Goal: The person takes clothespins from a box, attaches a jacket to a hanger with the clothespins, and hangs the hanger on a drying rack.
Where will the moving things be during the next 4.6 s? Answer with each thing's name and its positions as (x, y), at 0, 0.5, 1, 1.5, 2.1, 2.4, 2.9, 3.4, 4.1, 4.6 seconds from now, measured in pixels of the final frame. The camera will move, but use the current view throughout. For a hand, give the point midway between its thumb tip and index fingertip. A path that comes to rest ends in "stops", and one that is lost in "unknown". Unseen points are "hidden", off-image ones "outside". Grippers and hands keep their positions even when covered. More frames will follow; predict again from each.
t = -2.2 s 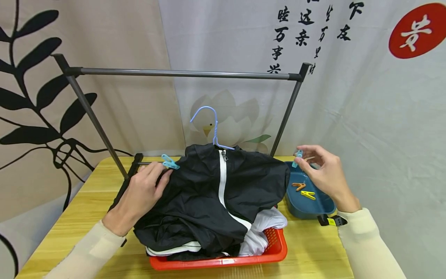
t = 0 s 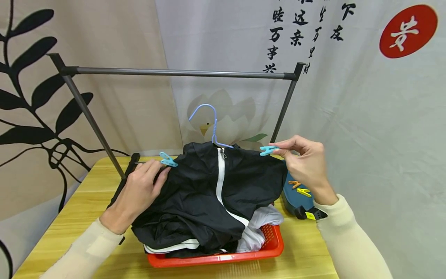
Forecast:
light blue clothespin: (268, 150) (260, 150) (255, 151) (255, 153) (255, 155) (256, 155) (256, 153) stops
right hand: (272, 147) (264, 146) (257, 148) (256, 150) (253, 150) (254, 150) (254, 149) (255, 148) (259, 150) (261, 159)

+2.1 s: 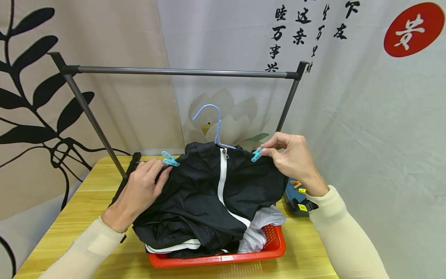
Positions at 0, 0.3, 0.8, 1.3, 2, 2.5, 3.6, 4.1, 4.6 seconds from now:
right hand: (256, 150) (257, 150) (257, 149) (258, 148) (262, 150) (263, 158) (261, 166) (263, 167) (266, 167)

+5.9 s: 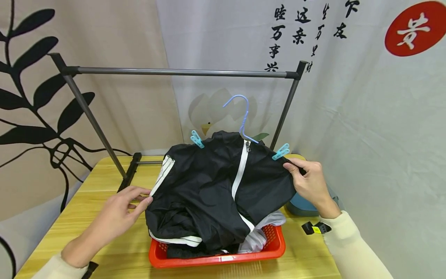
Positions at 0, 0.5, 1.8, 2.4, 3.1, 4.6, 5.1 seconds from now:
blue hanger: (242, 128) (243, 129) (249, 130) (252, 129) (254, 128) (258, 122) (260, 122)
light blue clothespin: (282, 152) (281, 152) (286, 154) (288, 154) (290, 154) (294, 149) (295, 150)
light blue clothespin: (197, 139) (197, 141) (204, 140) (207, 139) (209, 137) (213, 130) (215, 128)
red plastic laundry basket: (217, 228) (217, 228) (218, 228) (218, 227) (213, 229) (179, 227) (168, 226)
left hand: (149, 197) (164, 206) (159, 196) (159, 197) (156, 202) (125, 200) (113, 202)
right hand: (278, 164) (279, 164) (283, 167) (285, 166) (287, 166) (290, 164) (291, 163)

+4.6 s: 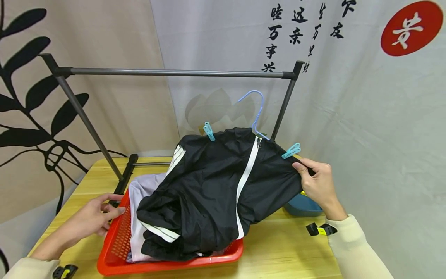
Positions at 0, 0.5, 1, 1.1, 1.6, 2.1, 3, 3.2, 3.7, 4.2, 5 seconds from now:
red plastic laundry basket: (175, 230) (163, 230) (152, 231) stops
left hand: (120, 203) (108, 205) (99, 207) (99, 207) (99, 196) (139, 188) (204, 212) (201, 207) (191, 203) (181, 185) (183, 181)

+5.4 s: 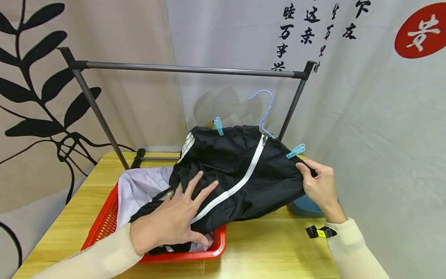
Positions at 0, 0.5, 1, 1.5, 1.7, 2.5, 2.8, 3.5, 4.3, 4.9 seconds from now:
black jacket with white zipper: (229, 178) (230, 176) (232, 170) (233, 167) (234, 166) (242, 157) (246, 155) (253, 156) (263, 153) (264, 154)
blue hanger: (263, 122) (263, 123) (261, 123) (258, 123) (259, 121) (270, 109) (275, 107) (273, 107) (277, 102) (274, 102)
light blue clothespin: (295, 151) (296, 151) (295, 151) (291, 152) (292, 151) (302, 145) (307, 144) (307, 141) (309, 138) (307, 138)
light blue clothespin: (219, 126) (218, 127) (217, 127) (213, 127) (214, 125) (220, 111) (225, 109) (226, 109) (230, 102) (230, 103)
left hand: (211, 210) (212, 203) (202, 190) (198, 172) (200, 164) (208, 151) (212, 150) (232, 155) (250, 148) (255, 152)
right hand: (291, 165) (291, 165) (290, 165) (287, 165) (287, 165) (295, 158) (299, 157) (300, 155) (303, 151) (301, 151)

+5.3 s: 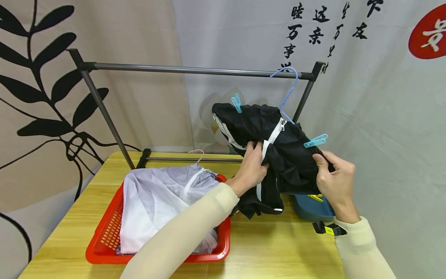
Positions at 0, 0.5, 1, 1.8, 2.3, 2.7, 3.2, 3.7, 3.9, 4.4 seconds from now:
black jacket with white zipper: (270, 156) (269, 158) (266, 160) (264, 156) (262, 163) stops
blue hanger: (283, 103) (280, 107) (277, 109) (279, 108) stops
light blue clothespin: (236, 103) (235, 106) (233, 109) (235, 108) (234, 112) stops
left hand: (263, 152) (258, 152) (251, 155) (244, 152) (238, 168) (229, 170) (207, 159) (179, 144) (164, 137) (123, 125)

